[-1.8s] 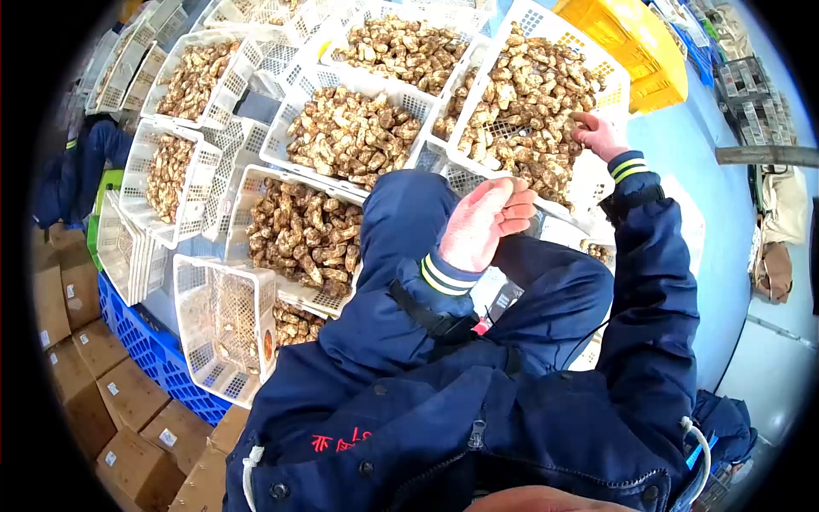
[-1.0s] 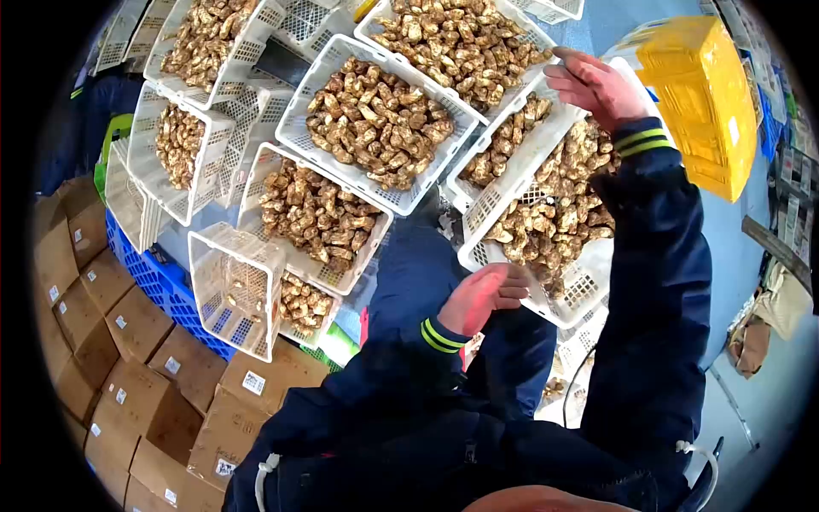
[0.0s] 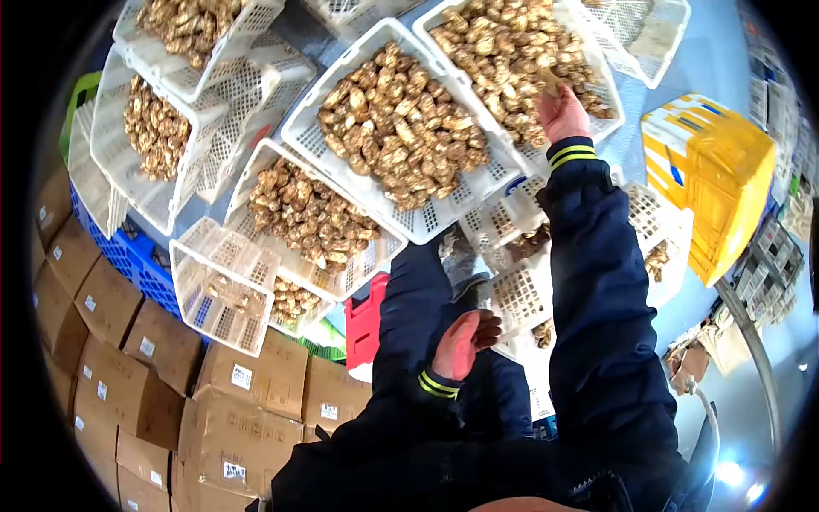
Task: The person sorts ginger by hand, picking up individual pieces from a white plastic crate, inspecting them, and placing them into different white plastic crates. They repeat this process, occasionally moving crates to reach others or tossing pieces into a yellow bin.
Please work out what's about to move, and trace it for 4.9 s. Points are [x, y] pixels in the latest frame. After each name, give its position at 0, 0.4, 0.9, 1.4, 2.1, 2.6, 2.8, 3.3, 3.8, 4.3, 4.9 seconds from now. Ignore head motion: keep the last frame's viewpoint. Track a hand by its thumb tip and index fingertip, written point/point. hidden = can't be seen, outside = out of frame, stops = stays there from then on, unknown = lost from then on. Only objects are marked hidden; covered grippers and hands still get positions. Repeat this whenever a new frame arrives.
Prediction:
plump pale ginger piece: [549, 84] [617, 188] [590, 392] [490, 454] [559, 403] hidden hidden hidden hidden hidden hidden
long brown ginger piece: hidden hidden hidden hidden hidden hidden [624, 306] [623, 319] [558, 403] [538, 397] hidden
left hand: [468, 315]/[489, 312] [469, 326]/[486, 323] [511, 386]/[526, 361] [489, 456]/[502, 450] [516, 396]/[523, 383] [516, 383]/[525, 374] [516, 382]/[524, 372] [514, 375]/[523, 367] [530, 412]/[539, 396] [519, 403]/[524, 391] [515, 387]/[522, 378]
right hand: [564, 82]/[556, 80] [640, 226]/[626, 177] [586, 397]/[614, 394] [488, 453]/[507, 462] [556, 412]/[569, 396] [624, 374]/[634, 363] [617, 312]/[628, 299] [616, 324]/[631, 314] [571, 415]/[579, 398] [531, 402]/[547, 389] [601, 289]/[600, 289]

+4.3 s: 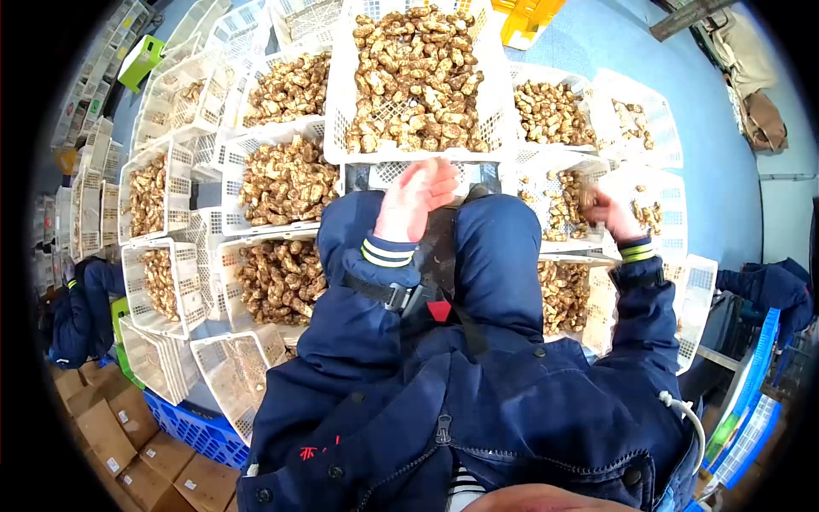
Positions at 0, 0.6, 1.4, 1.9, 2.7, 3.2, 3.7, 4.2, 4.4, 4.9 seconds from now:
mottled ginger piece: hidden hidden [418, 129] [433, 127] [432, 136] [571, 197] hidden hidden hidden hidden
thick pale ginger piece: hidden hidden hidden hidden hidden hidden hidden [432, 59] [419, 75] [448, 128]
left hand: [429, 159]/[445, 159] [398, 156]/[421, 154] [401, 143]/[440, 148] [413, 143]/[455, 153] [410, 144]/[445, 155] [414, 158]/[444, 158] [399, 168]/[428, 168] [380, 163]/[409, 161] [381, 160]/[412, 158] [415, 166]/[448, 167]
right hand: [587, 211]/[583, 182] [462, 75]/[472, 78] [442, 126]/[439, 128] [455, 110]/[456, 125] [445, 143]/[423, 114] [572, 200]/[566, 188] [449, 52]/[439, 46] [423, 59]/[430, 52] [441, 58]/[424, 61] [462, 128]/[442, 96]

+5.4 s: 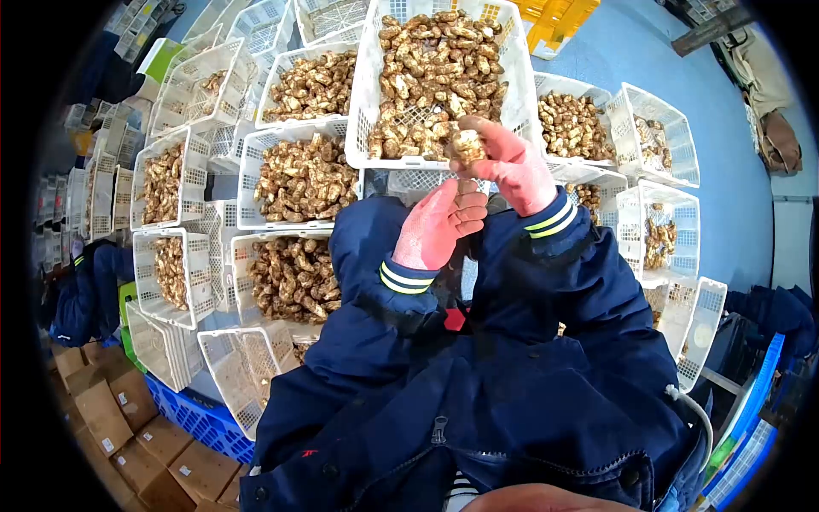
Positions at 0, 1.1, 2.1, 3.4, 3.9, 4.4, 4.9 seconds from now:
long ginger piece with white patch: hidden [406, 71] [446, 144] [451, 148] [450, 153] [448, 164] [438, 166]
left hand: [444, 182]/[471, 184] [378, 176]/[406, 174] [434, 177]/[444, 168] [424, 174]/[465, 186] [438, 183]/[455, 182] [445, 188]/[454, 192] [447, 195]/[436, 175]
right hand: [479, 166]/[465, 121] [401, 71]/[408, 55] [481, 133]/[458, 99] [458, 152]/[443, 123] [471, 128]/[450, 113] [477, 130]/[442, 122] [439, 175]/[427, 153]

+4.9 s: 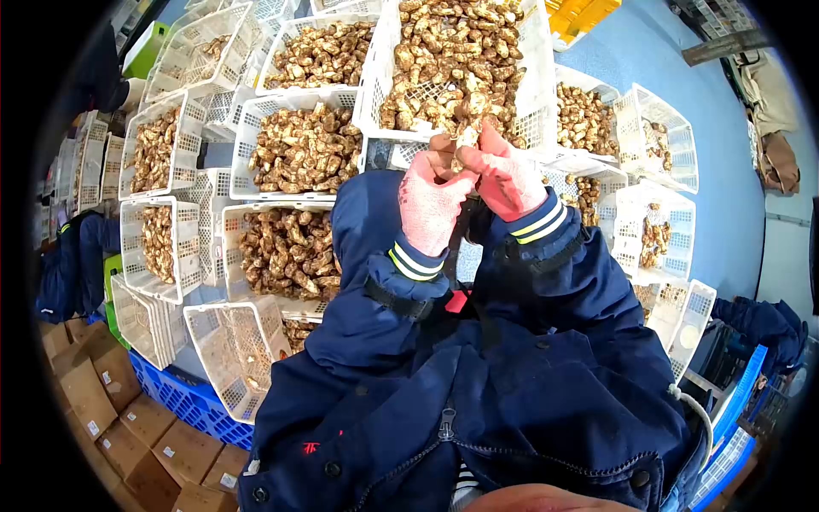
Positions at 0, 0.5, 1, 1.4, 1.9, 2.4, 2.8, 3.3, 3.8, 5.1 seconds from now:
long ginger piece with white patch: [466, 141] [614, 186] [630, 274] [633, 278] [624, 309] [622, 320] [644, 296] [640, 300] [638, 297] [633, 272]
left hand: [471, 172]/[461, 150] [485, 174]/[489, 161] [572, 204]/[562, 199] [593, 218]/[578, 212] [601, 224]/[585, 216] [592, 221]/[579, 214] [601, 228]/[591, 224] [642, 297]/[633, 271] [640, 298]/[635, 277] [630, 270]/[617, 258]
right hand: [470, 150]/[455, 126] [610, 191]/[616, 171] [626, 286]/[633, 275] [629, 293]/[635, 280] [628, 313]/[629, 305] [626, 324]/[627, 318] [640, 313]/[646, 300] [639, 315]/[649, 295] [636, 309]/[647, 291] [644, 292]/[640, 284]

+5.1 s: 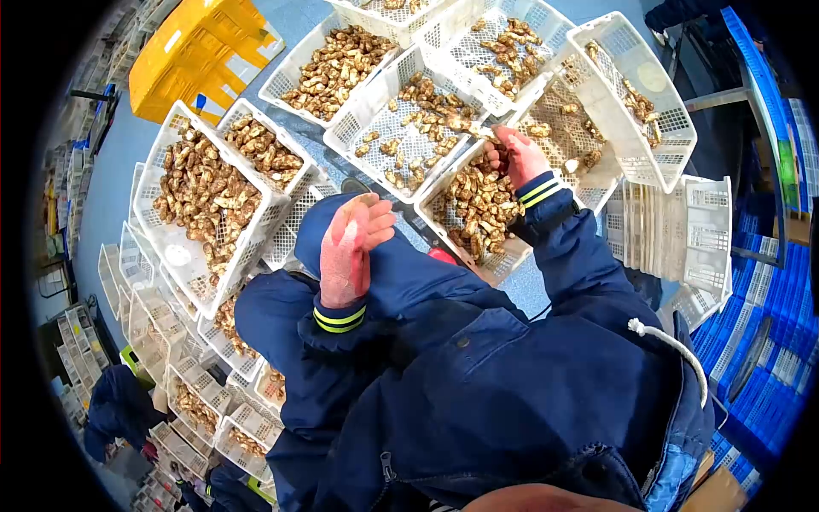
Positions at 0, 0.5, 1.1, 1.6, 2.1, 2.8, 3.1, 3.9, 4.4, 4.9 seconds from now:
small pale ginger piece: hidden hidden hidden hidden [207, 258] [193, 289] [194, 290] hidden hidden hidden
stubby ginger piece: hidden hidden hidden hidden hidden hidden hidden hidden [191, 265] [199, 296]
left hand: [358, 210]/[370, 193] [285, 234]/[304, 215] [219, 292]/[227, 274] [209, 302]/[215, 286] [209, 306]/[216, 288] [207, 303]/[209, 291] [206, 303]/[209, 286] [217, 302]/[223, 281] [208, 332]/[213, 310] [210, 301]/[220, 286]
right hand: [507, 128]/[496, 126] [442, 47]/[428, 47] [192, 258]/[193, 248] [208, 260]/[205, 252] [211, 264]/[205, 253] [193, 296]/[188, 278] [198, 303]/[188, 277] [245, 178]/[244, 170] [190, 267]/[192, 259] [200, 300]/[193, 283]

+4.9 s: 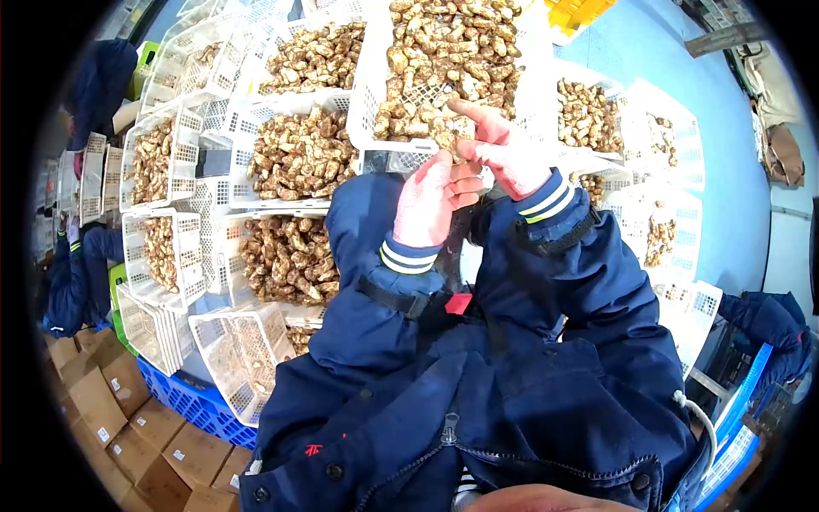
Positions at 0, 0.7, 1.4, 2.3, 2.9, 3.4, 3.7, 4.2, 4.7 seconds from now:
stubby ginger piece: [454, 138] [459, 145] [410, 155] [244, 365] hidden hidden hidden hidden hidden
round-ended ginger piece: hidden hidden hidden [385, 125] [403, 96] [449, 162] [474, 156] hidden hidden
left hand: [440, 151]/[460, 156] [437, 159]/[431, 140] [378, 154]/[404, 132] [240, 364]/[237, 358] [214, 312]/[217, 302] [444, 192]/[438, 145] [421, 180]/[425, 151] [417, 178]/[432, 169] [375, 170]/[390, 160]
right hand: [471, 151]/[449, 116] [486, 148]/[471, 116] [421, 167]/[411, 118] [386, 127]/[385, 113] [426, 85]/[413, 87] [480, 183]/[467, 133] [476, 175]/[469, 164] [494, 69]/[476, 64] [400, 108]/[398, 94]

